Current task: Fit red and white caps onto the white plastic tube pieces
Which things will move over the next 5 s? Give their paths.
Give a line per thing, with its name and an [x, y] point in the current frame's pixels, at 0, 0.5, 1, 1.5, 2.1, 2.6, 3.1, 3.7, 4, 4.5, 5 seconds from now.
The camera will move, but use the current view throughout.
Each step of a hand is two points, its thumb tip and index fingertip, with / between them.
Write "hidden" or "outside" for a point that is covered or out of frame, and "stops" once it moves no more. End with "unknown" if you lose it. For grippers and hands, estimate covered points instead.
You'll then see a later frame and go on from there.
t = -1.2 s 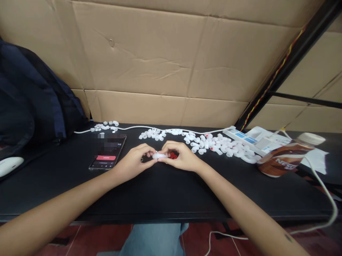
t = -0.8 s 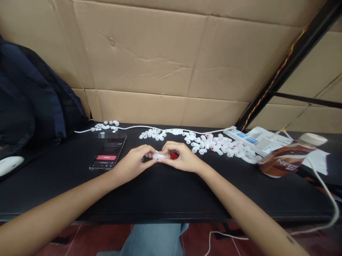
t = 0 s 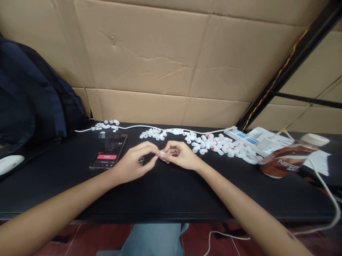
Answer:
left hand: [156, 157]/[162, 156] [156, 157]/[158, 153] [157, 158]/[159, 155] [157, 158]/[157, 156] [157, 160]/[158, 159] [158, 160]/[157, 151] [154, 158]/[153, 156] [154, 159]/[154, 158] stops
right hand: [161, 158]/[165, 155] [162, 160]/[164, 155] [162, 162]/[164, 156] [161, 162]/[163, 156] [162, 162]/[163, 157] [167, 151]/[169, 150] [210, 134]/[212, 134] [207, 141]/[207, 141] [212, 141]/[211, 141] [204, 144]/[202, 142] [209, 140]/[207, 140]

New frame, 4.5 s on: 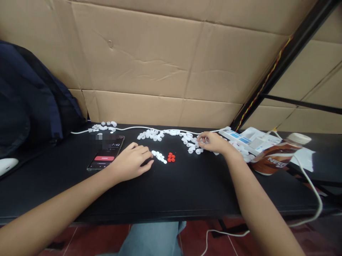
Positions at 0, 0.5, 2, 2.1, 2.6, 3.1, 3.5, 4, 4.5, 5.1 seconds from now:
bunch of white plastic tube pieces: [192, 144] [192, 144] [186, 143] [185, 143] [181, 142] [173, 139] [167, 137] [175, 141] stops
left hand: [153, 161]/[152, 160] [153, 160]/[152, 160] [153, 161]/[152, 161] [153, 161]/[152, 160] [153, 162]/[153, 161] [154, 162]/[153, 162] [154, 163]/[153, 163] [153, 163]/[153, 162] [146, 152]/[147, 151] [146, 146]/[148, 145]
right hand: [200, 144]/[198, 142] [205, 140]/[202, 140] [190, 148]/[188, 142] [189, 144]/[188, 139] [177, 145]/[182, 132] [172, 136]/[172, 130] [162, 141]/[160, 131] [176, 132]/[177, 126] [178, 132]/[179, 130] [180, 134]/[179, 132]

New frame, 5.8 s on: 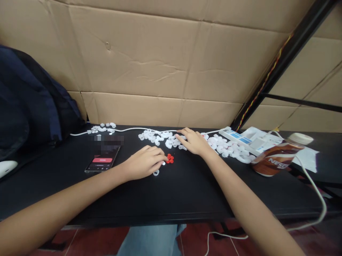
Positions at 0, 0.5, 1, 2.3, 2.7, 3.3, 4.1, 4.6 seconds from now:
small red disc: hidden [168, 159] [156, 168] [156, 169] [156, 173] stops
left hand: [163, 162]/[167, 162] [167, 161]/[165, 163] [154, 171]/[156, 171] [156, 173]/[155, 174] [150, 168]/[152, 169] [149, 158]/[154, 158] [149, 160]/[150, 161] [147, 160]/[148, 162]
right hand: [177, 135]/[177, 132] [176, 136]/[177, 132] [176, 136]/[176, 133] [177, 135]/[177, 133] [178, 135]/[177, 133] [174, 139]/[172, 139] [177, 139]/[175, 138] [176, 139]/[175, 138]

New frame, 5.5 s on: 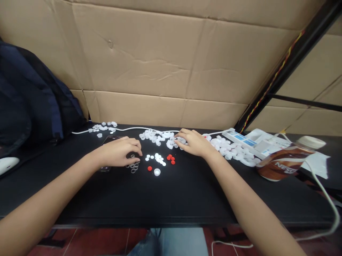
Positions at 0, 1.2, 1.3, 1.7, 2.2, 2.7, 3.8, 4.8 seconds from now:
white plastic cap: [157, 172] [158, 172] [158, 172] [158, 173] [156, 161] [155, 159] stops
white plastic tube piece: hidden [169, 144] [170, 143] [168, 146] [159, 160] [158, 158] [158, 155] [158, 158]
left hand: [140, 159]/[142, 159] [156, 176]/[161, 176] [155, 177]/[161, 176] [156, 177]/[161, 173] [155, 166]/[159, 161] [157, 162]/[157, 160] [154, 156]/[154, 156] [155, 161]/[154, 160]
right hand: [176, 140]/[175, 139] [171, 145]/[172, 144] [170, 147]/[173, 145] [172, 149]/[172, 149] [162, 163]/[162, 163] [160, 162]/[156, 157] [159, 157]/[160, 157] [158, 159]/[160, 159]

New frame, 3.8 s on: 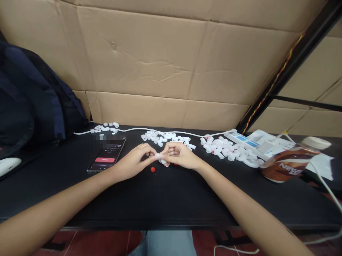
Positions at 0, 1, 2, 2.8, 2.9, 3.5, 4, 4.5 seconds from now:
small red disc: [153, 169] [153, 169] [153, 169] [155, 171] [158, 173] [159, 176] stops
white plastic cap: hidden hidden [151, 143] [159, 176] [159, 176] [159, 176] [159, 176] [158, 168]
left hand: [157, 157]/[156, 157] [158, 162]/[157, 161] [154, 148]/[153, 149] [153, 174]/[155, 176] [156, 175]/[158, 177] [152, 170]/[155, 172] [158, 180]/[163, 177] [155, 172]/[165, 170]
right hand: [162, 158]/[163, 158] [162, 159]/[163, 160] [198, 135]/[201, 138] [192, 136]/[197, 141] [192, 136]/[197, 141] [190, 137]/[196, 142] stops

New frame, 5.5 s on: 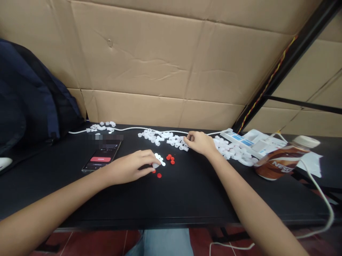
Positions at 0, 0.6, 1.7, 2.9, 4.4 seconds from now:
small red disc: [159, 176] [159, 176] [159, 176] [157, 175] [150, 176]
white plastic cap: [156, 165] [154, 177] [156, 178] [158, 183] [158, 183]
small red disc: [154, 172] [154, 172] [154, 173] [158, 183] [158, 183]
left hand: [153, 170]/[162, 167] [153, 175]/[160, 172] [153, 173]/[156, 174] [155, 174]/[160, 178] [149, 179]/[149, 179]

